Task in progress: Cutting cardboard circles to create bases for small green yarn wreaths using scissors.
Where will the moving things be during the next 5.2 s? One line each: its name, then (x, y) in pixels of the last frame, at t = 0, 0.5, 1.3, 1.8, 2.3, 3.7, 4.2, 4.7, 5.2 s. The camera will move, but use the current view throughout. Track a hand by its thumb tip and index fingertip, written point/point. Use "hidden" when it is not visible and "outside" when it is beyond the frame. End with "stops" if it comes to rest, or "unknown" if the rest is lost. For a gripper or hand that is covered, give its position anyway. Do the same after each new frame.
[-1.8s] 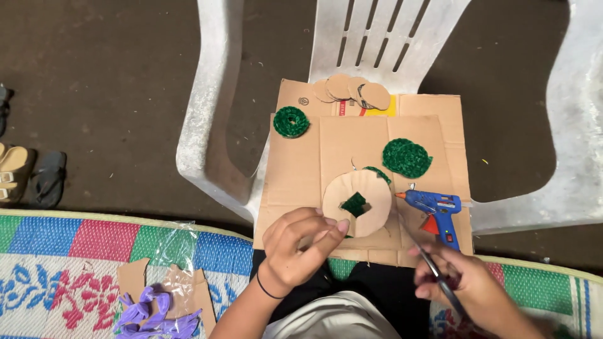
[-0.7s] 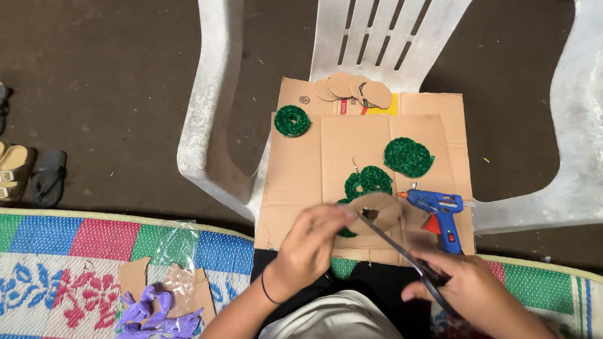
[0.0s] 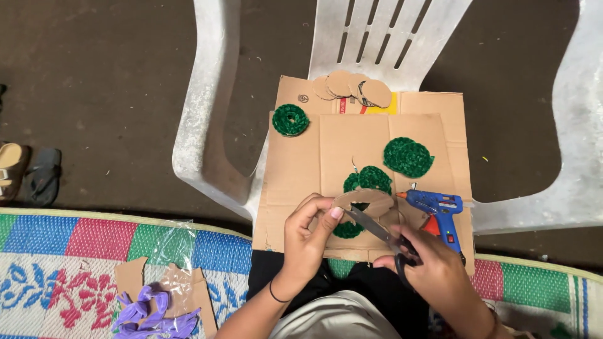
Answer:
cardboard circle with square hole: (364, 203) (375, 211) (368, 227) (352, 194) (351, 191) (364, 187) (375, 205) (378, 209) (374, 210)
black-handled scissors: (391, 242) (438, 210) (423, 214) (419, 241) (389, 238) (380, 230) (380, 234) stops
left hand: (340, 213)/(344, 210) (355, 217)/(355, 209) (350, 215)/(359, 222) (330, 197)/(330, 189) (328, 194)/(333, 187) (348, 201)/(350, 195) (355, 210)/(355, 211) (354, 210)/(353, 208) (350, 209)/(350, 212)
right hand: (378, 265)/(396, 226) (398, 238)/(406, 200) (389, 237)/(395, 209) (390, 258)/(400, 210) (374, 266)/(396, 224) (376, 251)/(365, 234) (367, 269)/(375, 245) (365, 276)/(384, 248) (356, 266)/(381, 252)

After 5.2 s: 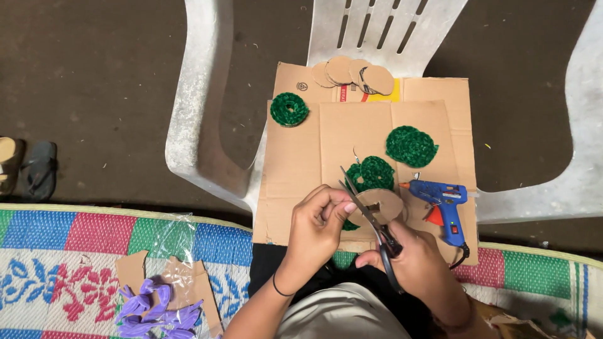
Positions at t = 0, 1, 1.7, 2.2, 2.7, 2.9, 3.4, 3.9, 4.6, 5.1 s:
cardboard circle with square hole: (376, 207) (370, 214) (365, 185) (385, 204) (391, 213) (392, 214) (392, 215) (386, 213) (376, 219) (379, 228)
black-handled scissors: (378, 232) (455, 225) (463, 217) (423, 239) (412, 234) (413, 235) (409, 233) (403, 230) (459, 225) (470, 223)
left hand: (351, 206)/(350, 209) (349, 207)/(352, 208) (349, 200)/(340, 199) (364, 212)/(361, 210) (369, 218)/(366, 221) (368, 218)/(367, 221) (370, 221)/(367, 222) (367, 216)/(363, 217) (355, 213)/(355, 212) (359, 216)/(362, 217)
right hand: (358, 263)/(383, 249) (495, 236)/(483, 183) (459, 264)/(472, 207) (429, 264)/(412, 246) (422, 223)/(413, 251) (402, 268)/(397, 228) (401, 264)/(418, 248) (398, 260)/(397, 255) (491, 233)/(480, 187) (486, 208)/(495, 177)

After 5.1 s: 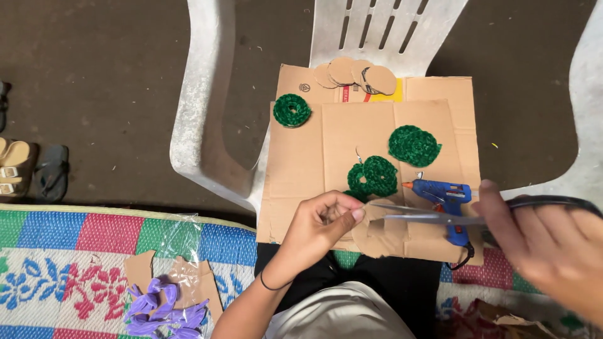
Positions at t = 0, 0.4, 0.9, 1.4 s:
cardboard circle with square hole: (379, 227) (378, 232) (376, 246) (377, 251)
black-handled scissors: (471, 220) (470, 222) (468, 233) (470, 238)
left hand: (359, 215)/(362, 216) (355, 217)/(360, 219) (355, 227)/(361, 227) (356, 230)/(363, 230)
right hand: (487, 205)/(496, 174) (484, 209)/(492, 183) (481, 218)/(489, 196) (512, 231)/(488, 203)

